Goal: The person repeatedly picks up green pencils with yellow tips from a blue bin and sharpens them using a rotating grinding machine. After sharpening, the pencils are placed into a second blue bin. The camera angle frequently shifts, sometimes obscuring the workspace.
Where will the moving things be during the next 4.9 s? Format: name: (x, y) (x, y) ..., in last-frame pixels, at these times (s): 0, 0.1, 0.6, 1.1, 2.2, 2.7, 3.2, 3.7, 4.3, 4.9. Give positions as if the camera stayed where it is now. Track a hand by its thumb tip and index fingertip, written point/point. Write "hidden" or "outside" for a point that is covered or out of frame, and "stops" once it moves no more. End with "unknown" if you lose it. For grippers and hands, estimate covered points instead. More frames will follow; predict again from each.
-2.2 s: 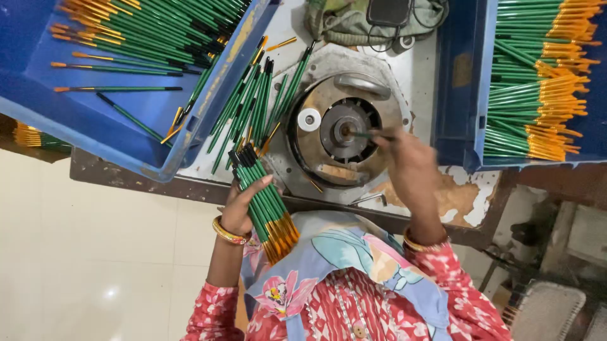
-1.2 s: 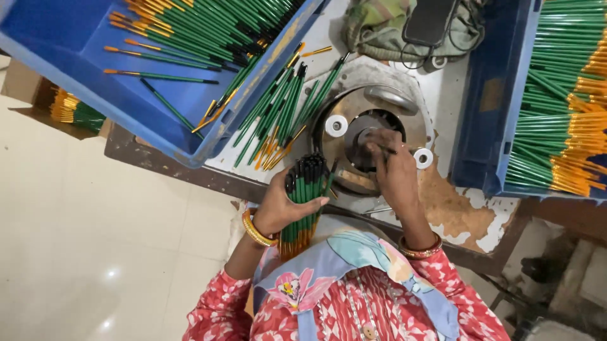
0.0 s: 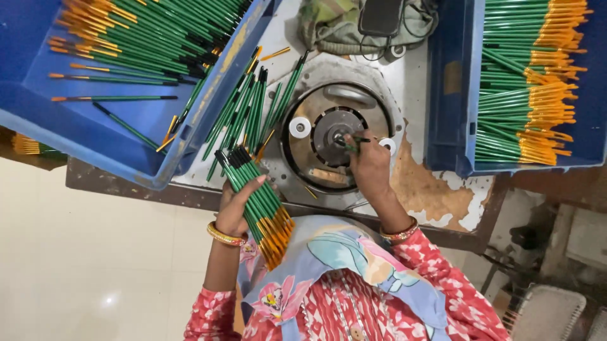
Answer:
large bundle of green brushes with yellow tips: (257, 203) (260, 205) (291, 197) (255, 206) (262, 205) (261, 203) (285, 195) (264, 202) stops
small bunch of green brushes with yellow tips: (355, 142) (355, 143) (323, 193) (357, 145) (429, 164) (356, 143) (319, 192) (355, 144) (353, 145) (392, 158)
left hand: (261, 180)/(256, 170) (267, 186)/(261, 175) (303, 212)/(295, 180) (261, 186)/(257, 179) (262, 182)/(264, 174) (268, 181)/(266, 175) (296, 211)/(283, 177) (272, 182)/(268, 169) (278, 192)/(272, 178) (278, 188)/(274, 173)
right hand: (349, 144)/(355, 138) (347, 141)/(354, 136) (329, 201)/(331, 182) (359, 150)/(361, 130) (414, 157)/(415, 154) (357, 149)/(358, 135) (329, 187)/(329, 175) (360, 153)/(361, 133) (356, 151)/(360, 135) (384, 157)/(393, 152)

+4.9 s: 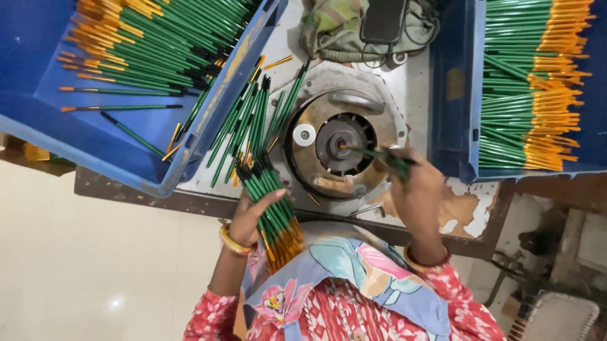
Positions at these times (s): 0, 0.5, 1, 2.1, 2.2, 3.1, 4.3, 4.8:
large bundle of green brushes with yellow tips: (270, 210) (270, 206) (295, 203) (271, 212) (278, 211) (266, 209) (265, 206) (273, 214)
small bunch of green brushes with yellow tips: (395, 163) (356, 148) (326, 199) (366, 151) (364, 180) (357, 150) (360, 151) (376, 171)
left hand: (280, 193)/(277, 178) (281, 191)/(276, 183) (307, 217)/(295, 191) (287, 203)/(283, 191) (297, 211)/(287, 193) (278, 195)/(273, 188) (278, 194)/(272, 185) (293, 212)/(283, 202)
right hand: (386, 162)/(395, 157) (353, 155)/(359, 142) (331, 206)/(332, 189) (357, 151)/(365, 140) (348, 178)/(360, 162) (357, 156)/(362, 141) (362, 163)/(366, 139) (355, 166)/(360, 157)

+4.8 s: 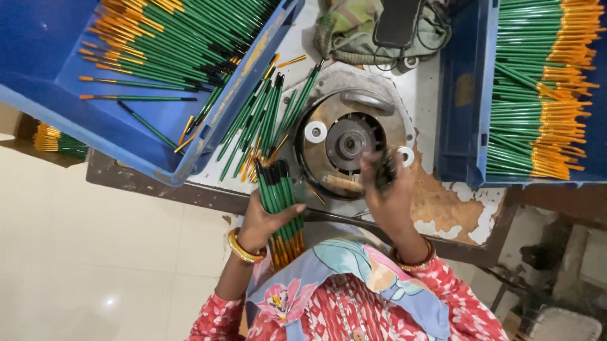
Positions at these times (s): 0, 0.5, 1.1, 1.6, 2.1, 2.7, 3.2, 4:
large bundle of green brushes with yellow tips: (281, 210) (277, 205) (275, 205) (281, 207) (277, 198) (287, 203) (278, 204) (280, 216)
small bunch of green brushes with yellow tips: (384, 171) (393, 158) (366, 151) (416, 172) (370, 154) (371, 189) (368, 161) (322, 196)
left hand: (300, 209)/(291, 200) (287, 193)/(286, 180) (288, 194)/(283, 185) (299, 195)/(291, 184) (293, 197)/(283, 174) (310, 215)/(304, 192) (294, 199)/(289, 182) (297, 226)/(295, 207)
right hand: (364, 166)/(368, 158) (389, 163)/(400, 145) (368, 158)/(370, 140) (384, 172)/(396, 163) (368, 165)/(373, 145) (350, 182)/(358, 161) (375, 172)/(376, 146) (317, 208)/(326, 194)

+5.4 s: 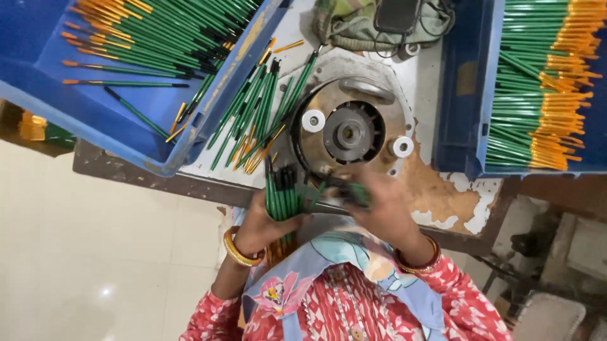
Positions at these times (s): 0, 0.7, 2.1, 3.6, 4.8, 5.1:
large bundle of green brushes with yellow tips: (283, 207) (272, 195) (276, 193) (270, 192) (274, 198) (273, 201)
small bunch of green brushes with yellow tips: (353, 193) (366, 147) (366, 146) stops
left hand: (303, 221)/(302, 202) (288, 196)/(281, 175) (291, 190)/(288, 176) (283, 184)/(279, 176) (284, 199)/(279, 174) (287, 194)/(279, 174)
right hand: (341, 199)/(344, 175) (366, 159)/(367, 135) (366, 159)/(368, 135) (357, 154)/(366, 133) (365, 160)/(374, 133) (361, 153)/(372, 125)

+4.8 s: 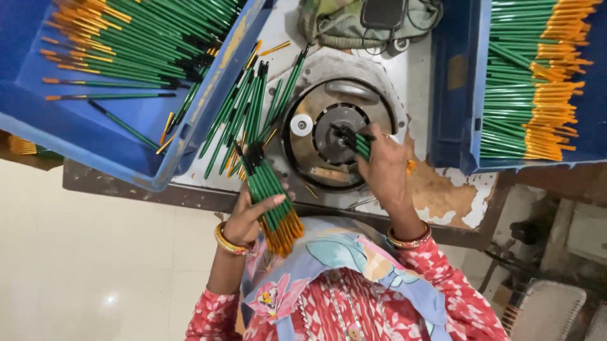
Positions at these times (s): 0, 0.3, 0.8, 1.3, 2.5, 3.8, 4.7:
large bundle of green brushes with yellow tips: (269, 199) (268, 202) (160, 137) (129, 76) (106, 67) (231, 169) (256, 207)
small bunch of green brushes with yellow tips: (360, 144) (356, 143) (525, 116) (522, 120) (517, 137) hidden hidden
left hand: (279, 200)/(273, 175) (282, 195)/(274, 174) (176, 122)/(157, 94) (147, 58)/(153, 24) (155, 68)/(148, 34) (224, 133)/(208, 108) (260, 184)/(254, 169)
right hand: (360, 158)/(368, 131) (355, 151)/(366, 123) (506, 118)/(525, 92) (505, 123)/(511, 122) (508, 137)/(508, 141) (370, 151)/(379, 127) (426, 135)/(420, 135)

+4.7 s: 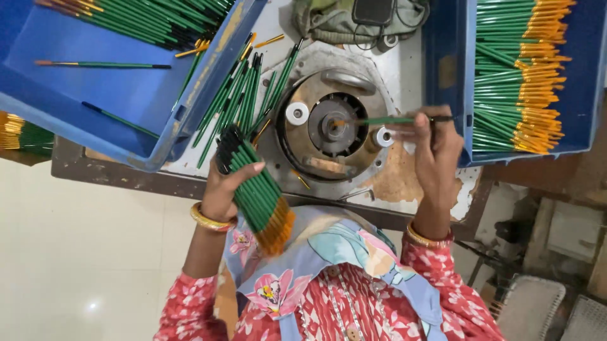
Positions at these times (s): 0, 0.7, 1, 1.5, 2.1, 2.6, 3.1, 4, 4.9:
large bundle of green brushes with yellow tips: (254, 191) (264, 200) (274, 201) (261, 197) (266, 198) (288, 194) (262, 196) (262, 193) (273, 204)
small bunch of green brushes with yellow tips: (394, 120) (353, 128) (362, 129) (411, 144) (352, 127) (334, 171) (348, 127) (421, 147) (381, 140)
left hand: (258, 168)/(252, 154) (271, 178)/(264, 155) (285, 186)/(267, 154) (266, 169)/(260, 156) (274, 180)/(259, 149) (311, 195)/(303, 158) (270, 179)/(260, 155) (271, 170)/(260, 149) (293, 190)/(282, 159)
right hand: (420, 117)/(414, 118) (344, 126)/(349, 127) (349, 132)/(349, 130) (395, 133)/(406, 132) (347, 128)/(355, 122) (330, 178)/(348, 172) (352, 138)/(352, 123) (390, 147)/(396, 141) (354, 148)/(358, 135)

